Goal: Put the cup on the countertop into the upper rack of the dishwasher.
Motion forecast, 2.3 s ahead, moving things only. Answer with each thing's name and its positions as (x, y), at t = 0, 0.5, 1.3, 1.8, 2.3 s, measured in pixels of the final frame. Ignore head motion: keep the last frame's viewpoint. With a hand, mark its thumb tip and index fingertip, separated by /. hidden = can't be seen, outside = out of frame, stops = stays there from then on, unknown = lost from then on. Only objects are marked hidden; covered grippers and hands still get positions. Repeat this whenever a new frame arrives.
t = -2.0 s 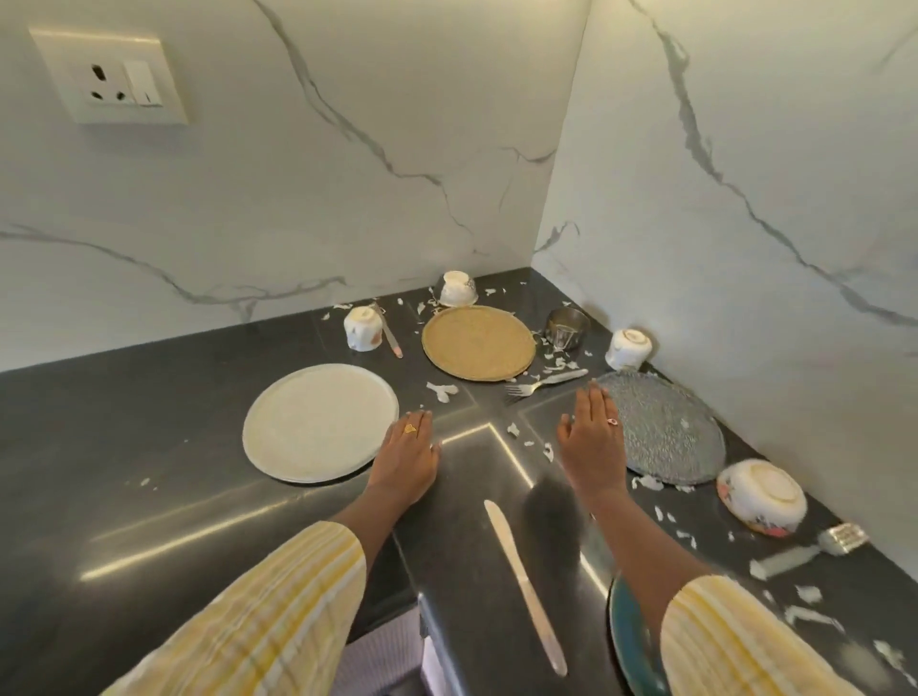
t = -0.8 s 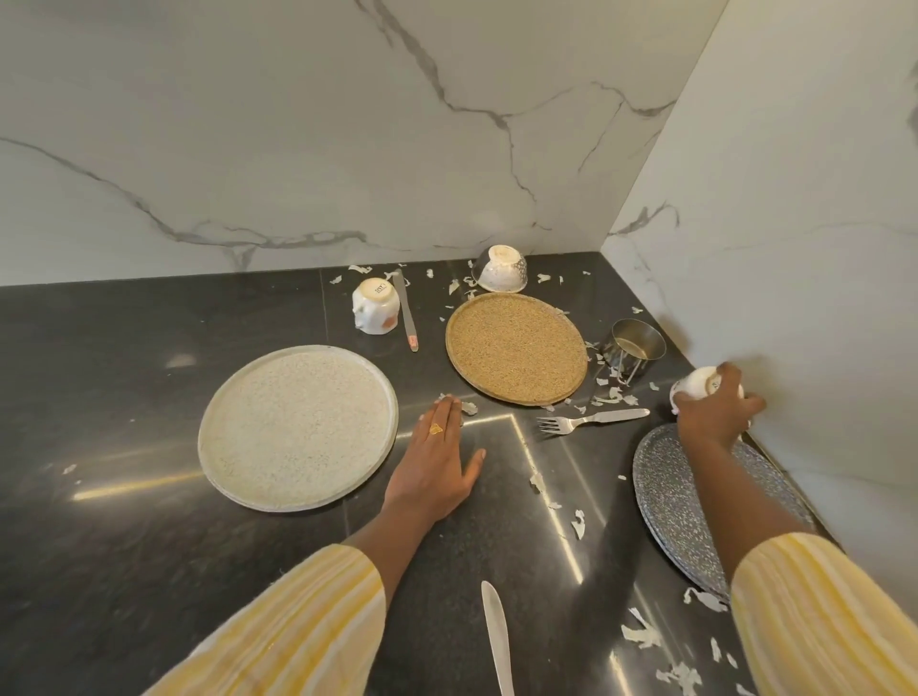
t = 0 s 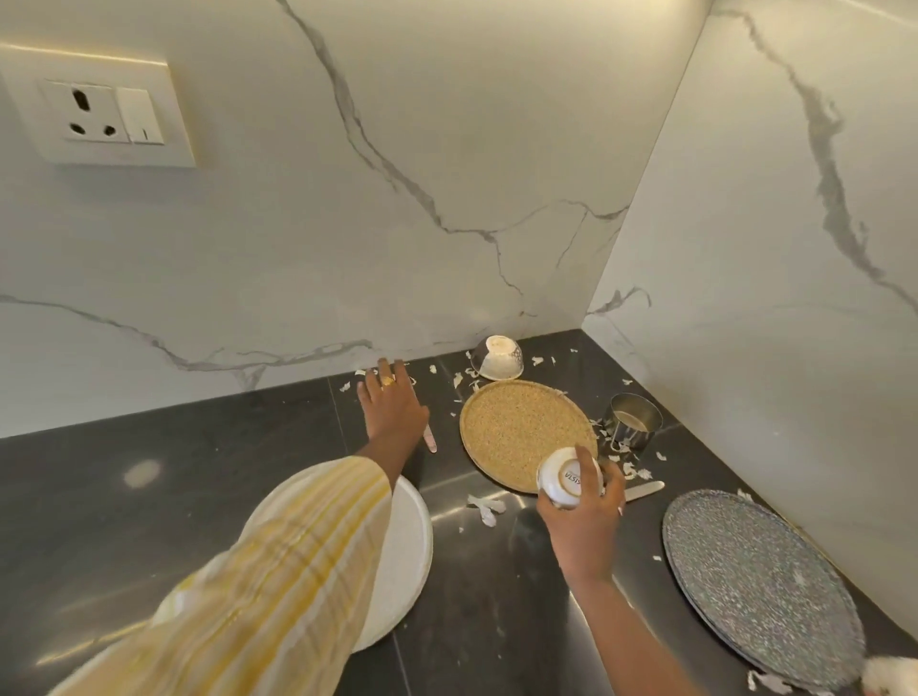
white teacup with gold-ringed base: (565, 476) (560, 477) (554, 619) outside outside
white teacup with orange motif: hidden hidden (451, 570) outside outside
left hand: (423, 405)/(396, 359) (423, 426)/(398, 380) (468, 592)/(447, 508) outside outside
right hand: (541, 495)/(577, 446) (537, 498)/(572, 446) (508, 654)/(543, 576) outside outside

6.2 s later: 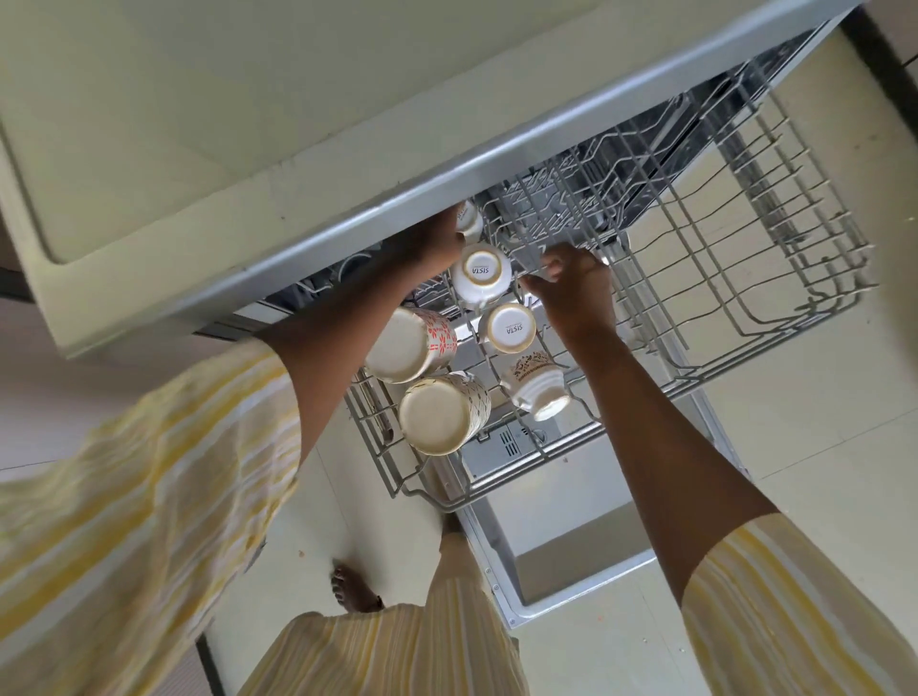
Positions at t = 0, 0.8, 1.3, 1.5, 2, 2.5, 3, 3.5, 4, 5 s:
small cup with brown patterned band: (535, 385) (525, 370) (518, 362) (518, 363) (517, 364) (505, 386) (505, 386) hidden hidden hidden
left hand: (457, 236)/(458, 189) (500, 344)/(526, 289) (499, 341)/(523, 279) (491, 340)/(523, 273) (494, 341)/(505, 280) (388, 450)/(362, 389) outside outside outside outside
right hand: (524, 277)/(542, 259) (519, 365)/(559, 382) (513, 352)/(561, 353) (511, 351)/(562, 359) (540, 349)/(552, 344) (399, 435)/(398, 391) (100, 569)/(44, 541) outside outside outside

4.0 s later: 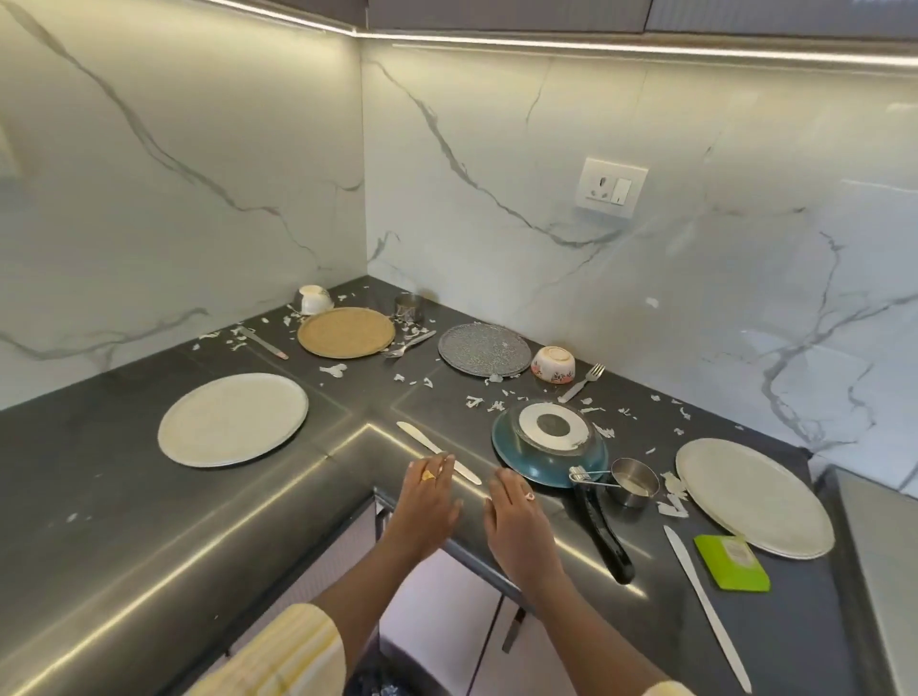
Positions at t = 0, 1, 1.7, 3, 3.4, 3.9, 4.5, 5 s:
white floral bowl: (554, 364) (549, 366) (474, 332) (424, 332) (415, 368) (430, 445) outside outside
white cup with dark lattice pattern: (314, 300) (314, 300) (314, 300) (351, 314) (362, 354) (358, 432) (413, 662) outside
left hand: (463, 502)/(448, 460) (435, 378)/(426, 358) (352, 316)/(338, 303) (361, 301)/(351, 322) (383, 354)/(340, 348) (385, 448)/(344, 419) outside/(396, 609) outside
right hand: (484, 518)/(487, 491) (530, 374)/(559, 350) (456, 340)/(487, 317) (405, 349)/(443, 321) (399, 399)/(428, 352) (400, 497)/(448, 431) outside/(546, 674) outside

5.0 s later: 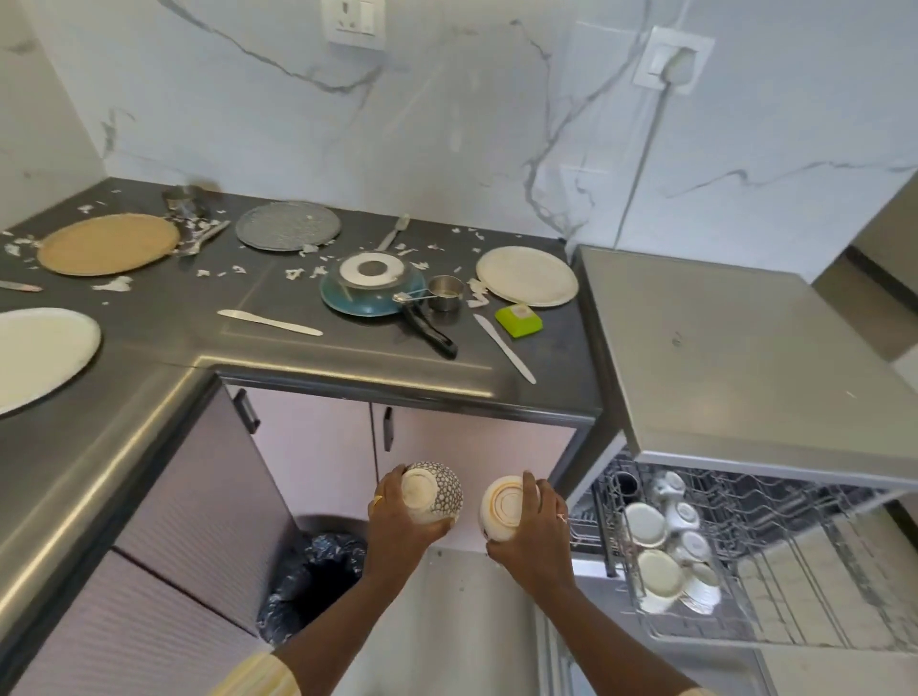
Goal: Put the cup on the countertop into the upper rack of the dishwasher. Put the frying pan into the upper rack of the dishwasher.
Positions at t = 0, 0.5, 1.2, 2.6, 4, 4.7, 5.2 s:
white floral bowl: (506, 508) (675, 565) (757, 580) (741, 597) stops
white cup with dark lattice pattern: (429, 492) (602, 542) (725, 519) (721, 538) stops
green square bowl: (518, 320) (518, 320) (518, 320) (518, 320) (512, 317) (572, 384) (686, 526)
left hand: (456, 520)/(406, 467) (638, 581)/(589, 516) (739, 551)/(720, 504) (730, 547)/(706, 526) (523, 369)/(499, 342) (533, 379)/(506, 360) (636, 531)/(614, 512)
right hand: (483, 546)/(523, 475) (657, 590)/(711, 536) (733, 560)/(799, 588) (725, 569)/(756, 569) (501, 322)/(514, 299) (560, 404)/(567, 375) (671, 543)/(678, 512)

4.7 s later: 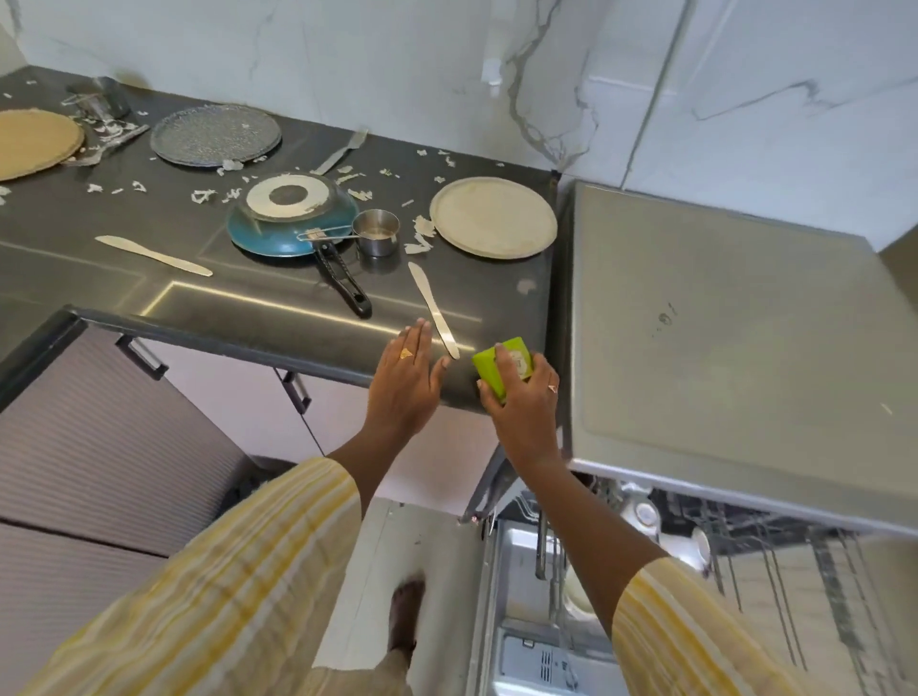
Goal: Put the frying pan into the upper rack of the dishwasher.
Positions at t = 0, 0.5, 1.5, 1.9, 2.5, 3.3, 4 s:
green square bowl: (503, 364) (606, 549) (668, 476) (670, 485) (673, 499) stops
left hand: (445, 356)/(425, 326) (552, 551)/(538, 520) unknown
right hand: (483, 388)/(498, 353) (592, 571)/(608, 537) (666, 479)/(681, 469) unknown

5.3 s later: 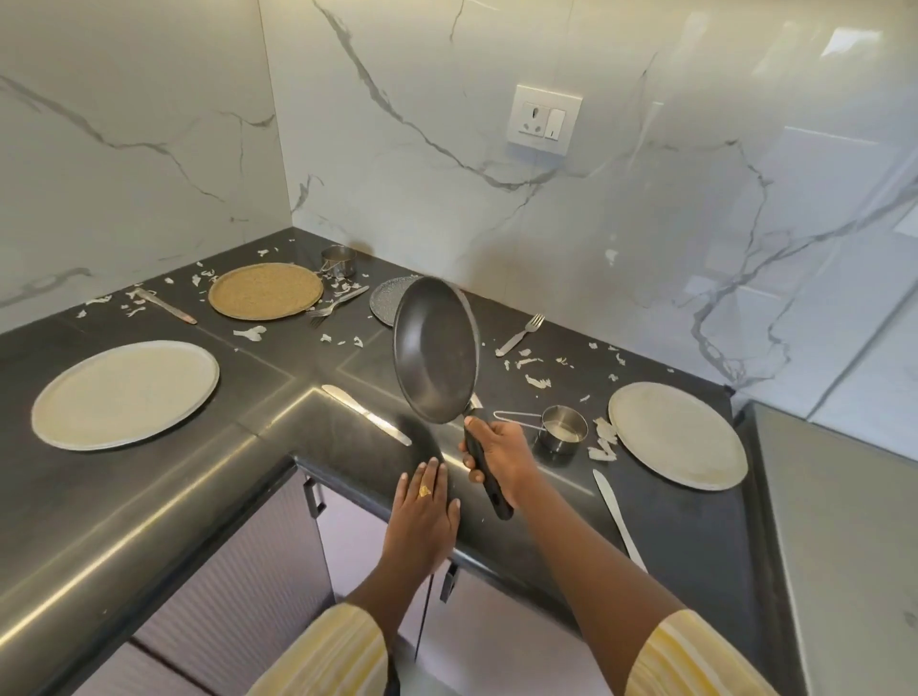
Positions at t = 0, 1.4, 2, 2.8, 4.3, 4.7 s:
teal frying pan: (436, 349) outside outside outside outside outside
left hand: (457, 495)/(444, 458) outside outside outside outside outside
right hand: (465, 422)/(465, 442) outside outside outside outside outside

